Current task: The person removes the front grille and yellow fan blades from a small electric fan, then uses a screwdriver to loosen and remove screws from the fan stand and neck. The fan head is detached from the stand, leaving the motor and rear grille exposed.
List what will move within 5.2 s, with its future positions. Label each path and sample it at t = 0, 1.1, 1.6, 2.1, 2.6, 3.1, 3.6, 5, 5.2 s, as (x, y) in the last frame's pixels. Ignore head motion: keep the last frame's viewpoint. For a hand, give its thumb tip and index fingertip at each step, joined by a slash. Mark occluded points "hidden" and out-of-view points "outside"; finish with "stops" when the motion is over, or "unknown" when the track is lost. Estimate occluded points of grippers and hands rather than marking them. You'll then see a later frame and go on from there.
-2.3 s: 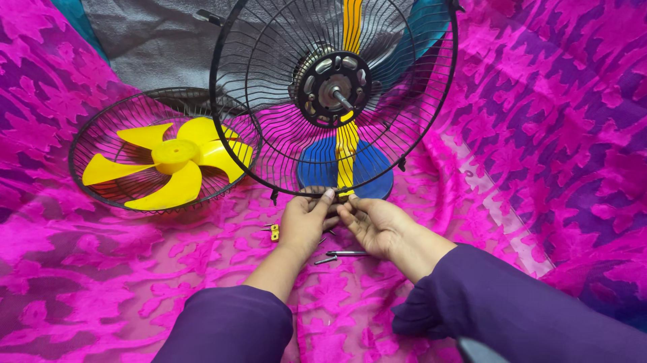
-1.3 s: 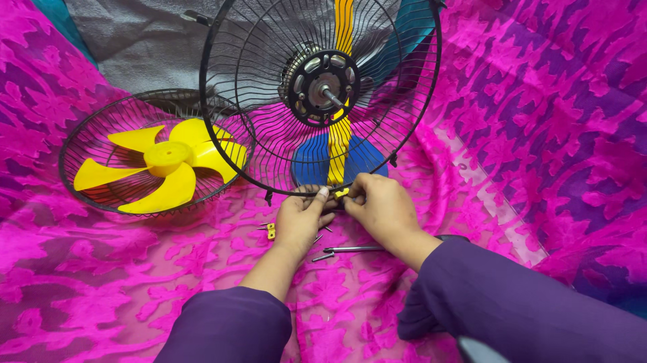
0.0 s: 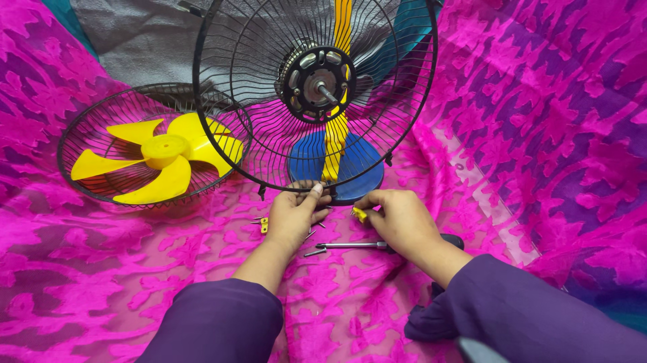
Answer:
black rear grille with motor: (319, 85) (324, 93) (307, 94) (301, 115) (334, 111) (325, 122) (308, 127) (260, 164) (262, 160)
small yellow plastic clamp: (359, 214) (371, 207) stops
left hand: (318, 187)/(318, 185) (309, 184)/(300, 166) (288, 200)/(274, 169) (266, 209)/(264, 194) (309, 210)/(300, 177) (300, 276)/(289, 174) (301, 287)/(266, 192) (175, 205)/(164, 186) (172, 192)/(163, 178)
right hand: (367, 214)/(359, 203) (371, 185)/(372, 178) (375, 176)/(374, 149) (395, 206)/(390, 169) (424, 204)/(424, 169) (417, 205)/(413, 170) (410, 205)/(404, 169) (353, 193)/(332, 187) (354, 188)/(338, 171)

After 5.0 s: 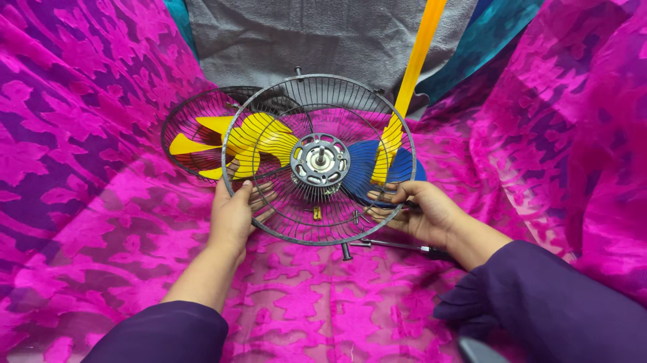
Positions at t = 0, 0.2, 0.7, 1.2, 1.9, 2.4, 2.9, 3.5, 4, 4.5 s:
black rear grille with motor: (320, 161) (321, 158) (317, 155) (311, 149) (312, 152) (312, 153) (312, 153) (311, 152) (315, 150) (317, 151)
yellow fan stand with blue base: (389, 146) (389, 146) (389, 146) (389, 146) (342, 88) (362, 100) (385, 119) (475, 144) (478, 148) (455, 131)
left hand: (249, 184)/(243, 168) (247, 173)/(242, 162) (242, 145)/(225, 143) (262, 142)/(223, 106) (240, 144)/(227, 103) (241, 144)/(228, 103) (241, 144)/(229, 102) (240, 140)/(229, 99) (244, 132)/(236, 90) (250, 120)/(239, 89)
right hand: (396, 199)/(379, 191) (399, 195)/(386, 178) (386, 153)/(385, 163) (407, 131)/(401, 145) (381, 149)/(394, 140) (402, 140)/(398, 141) (401, 143)/(414, 155) (488, 157)/(499, 174) (481, 163)/(495, 170) (452, 97)/(473, 95)

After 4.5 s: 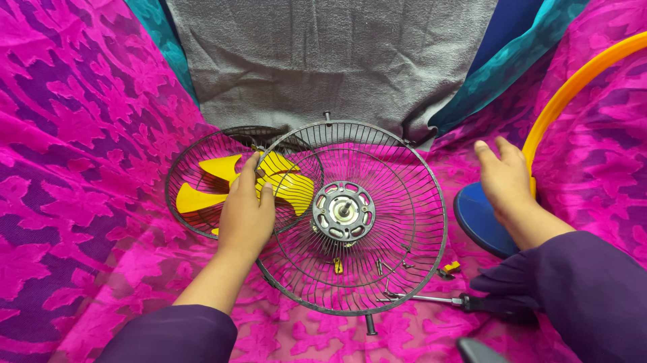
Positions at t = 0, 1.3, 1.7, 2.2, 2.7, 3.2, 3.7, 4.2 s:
black rear grille with motor: (343, 212) (365, 210) (361, 208) (361, 209) (363, 208) (364, 209) (363, 209) (358, 211)
black-handled screwdriver: (460, 302) (460, 302) (460, 302) (460, 302) (456, 287) (484, 225) (425, 214) (432, 192)
left hand: (267, 185)/(253, 153) (341, 207)/(329, 165) (359, 231)/(343, 182) (371, 243)/(359, 191) (373, 245)/(364, 190) (375, 245)/(365, 190) (385, 196)/(359, 159) (360, 240)/(369, 188)
right hand: (482, 140)/(501, 135) (452, 185)/(436, 185) (441, 237)/(436, 233) (434, 310)/(435, 279) (468, 304)/(466, 283) (496, 230)/(488, 224) (442, 219)/(431, 211) (456, 206)/(442, 198)

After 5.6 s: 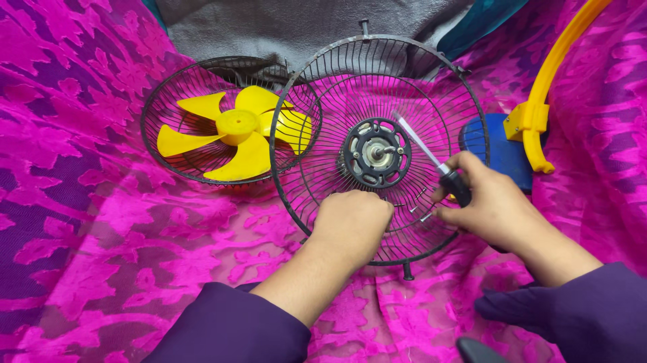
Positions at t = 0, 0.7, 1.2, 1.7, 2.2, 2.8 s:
black rear grille with motor: (377, 153) (381, 150) (374, 152) (379, 153) (358, 138) (350, 137)
black-handled screwdriver: (445, 170) (435, 177) (430, 172) (535, 130) (514, 156) (513, 105)
left hand: (373, 222)/(375, 223) (376, 225)/(379, 221) (377, 229)/(380, 222) (379, 231)/(380, 225) (369, 190)/(374, 150) (369, 191)/(373, 143)
right hand: (438, 211)/(446, 176) (432, 201)/(438, 196) (421, 200)/(433, 193) (504, 136)/(505, 142) (492, 160)/(488, 162) (497, 138)/(492, 120)

